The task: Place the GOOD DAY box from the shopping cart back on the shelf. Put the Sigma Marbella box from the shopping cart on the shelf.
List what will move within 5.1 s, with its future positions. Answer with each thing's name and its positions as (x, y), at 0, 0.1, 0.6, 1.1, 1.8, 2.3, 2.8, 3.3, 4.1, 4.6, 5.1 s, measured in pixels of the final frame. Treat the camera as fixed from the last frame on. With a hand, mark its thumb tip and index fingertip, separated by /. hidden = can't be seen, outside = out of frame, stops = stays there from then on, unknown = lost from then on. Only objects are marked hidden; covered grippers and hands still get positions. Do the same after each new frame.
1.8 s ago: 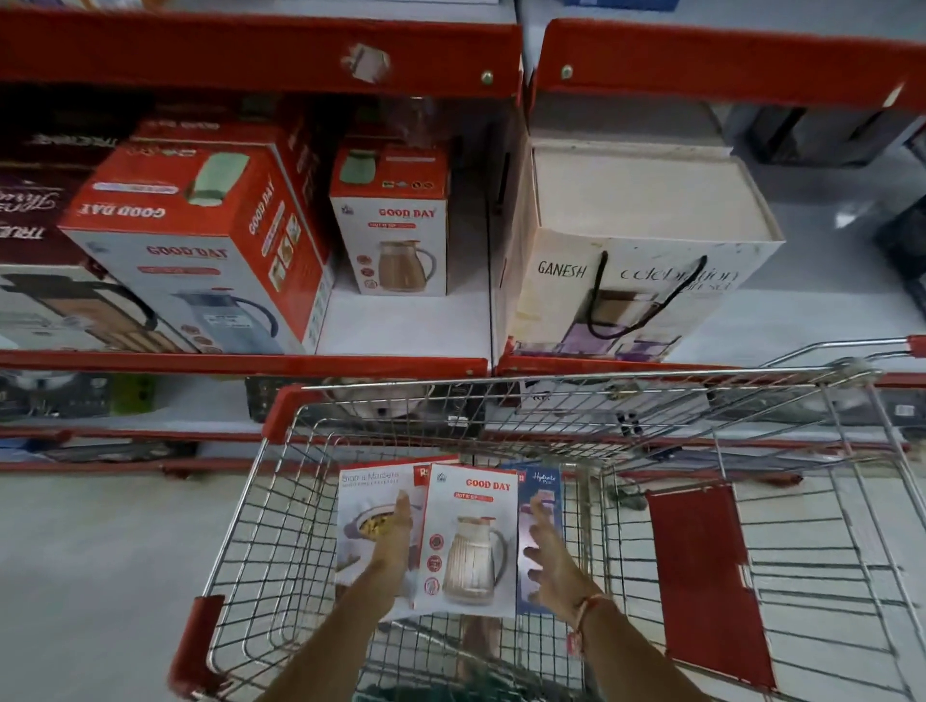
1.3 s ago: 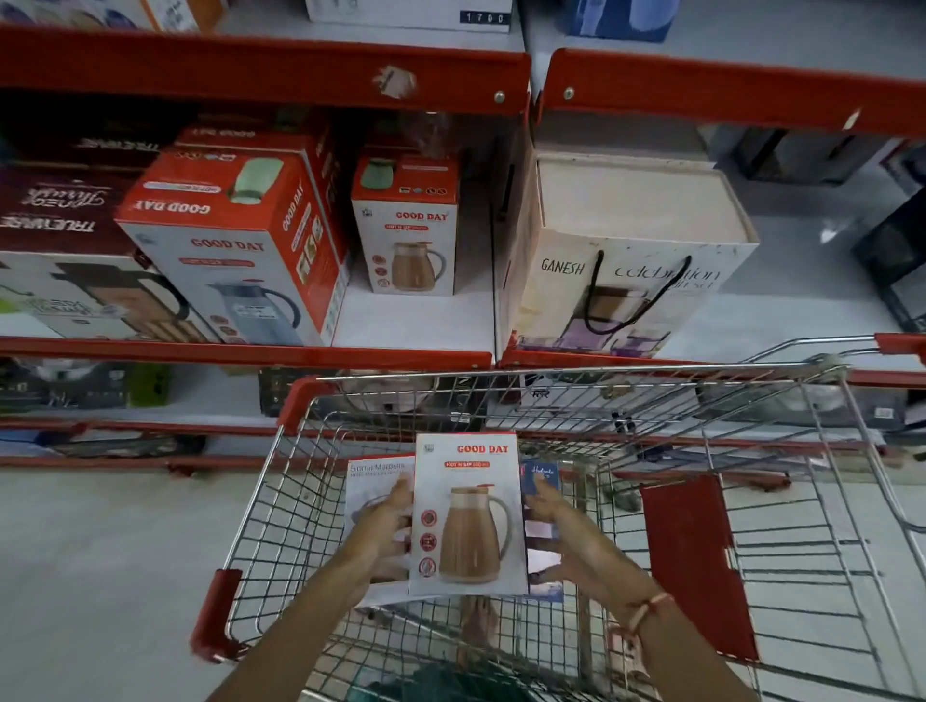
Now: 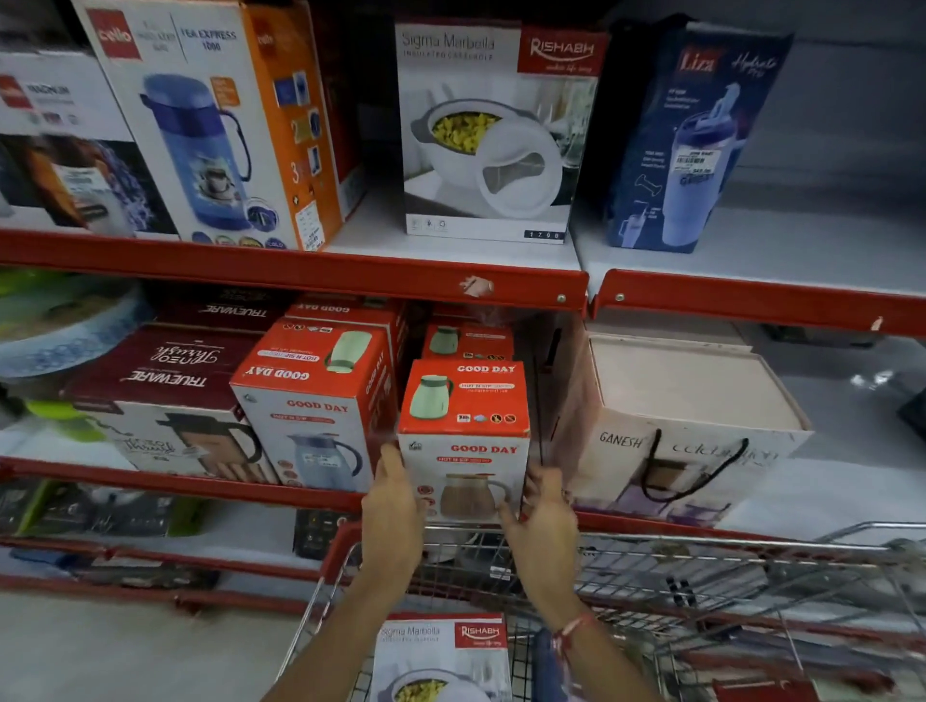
Sigma Marbella casserole box: (441, 666) (441, 666) (441, 666) outside outside outside (480, 673) (581, 172) (521, 119) (508, 140) (509, 148)
left hand: (427, 496)/(404, 456) (426, 485)/(402, 447) (417, 477)/(398, 442) (401, 641)/(379, 617) outside outside (378, 696)/(370, 643) (434, 267)/(411, 205) (440, 152)/(421, 137) (429, 186)/(400, 165) (516, 449)/(521, 462)
right hand: (491, 493)/(524, 474) (486, 485)/(520, 473) (482, 486)/(510, 476) (503, 647)/(513, 616) (489, 685)/(493, 687) outside/(569, 693) (600, 653)/(603, 624) (699, 240)/(746, 196) (617, 140)/(644, 125) (605, 181)/(620, 164) (628, 524)/(621, 522)

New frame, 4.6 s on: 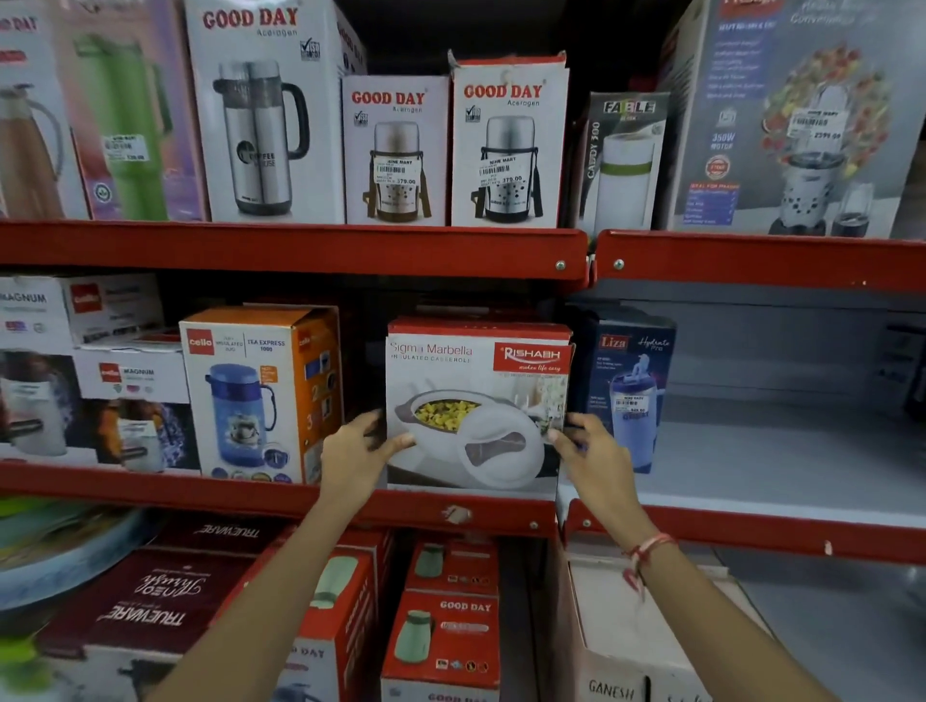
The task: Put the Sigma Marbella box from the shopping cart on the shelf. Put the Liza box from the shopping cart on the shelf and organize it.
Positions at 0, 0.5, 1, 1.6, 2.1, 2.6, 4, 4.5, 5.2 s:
blue Liza box with pink tumbler picture: outside outside outside outside outside outside (656, 421) stops
left hand: (414, 438)/(393, 419) outside outside outside outside outside (630, 440)/(606, 403) (420, 388)/(384, 341) (493, 398)/(492, 365)
right hand: (552, 435)/(563, 419) outside outside outside outside outside (677, 445)/(702, 402) (565, 390)/(574, 338) (667, 387)/(679, 356)

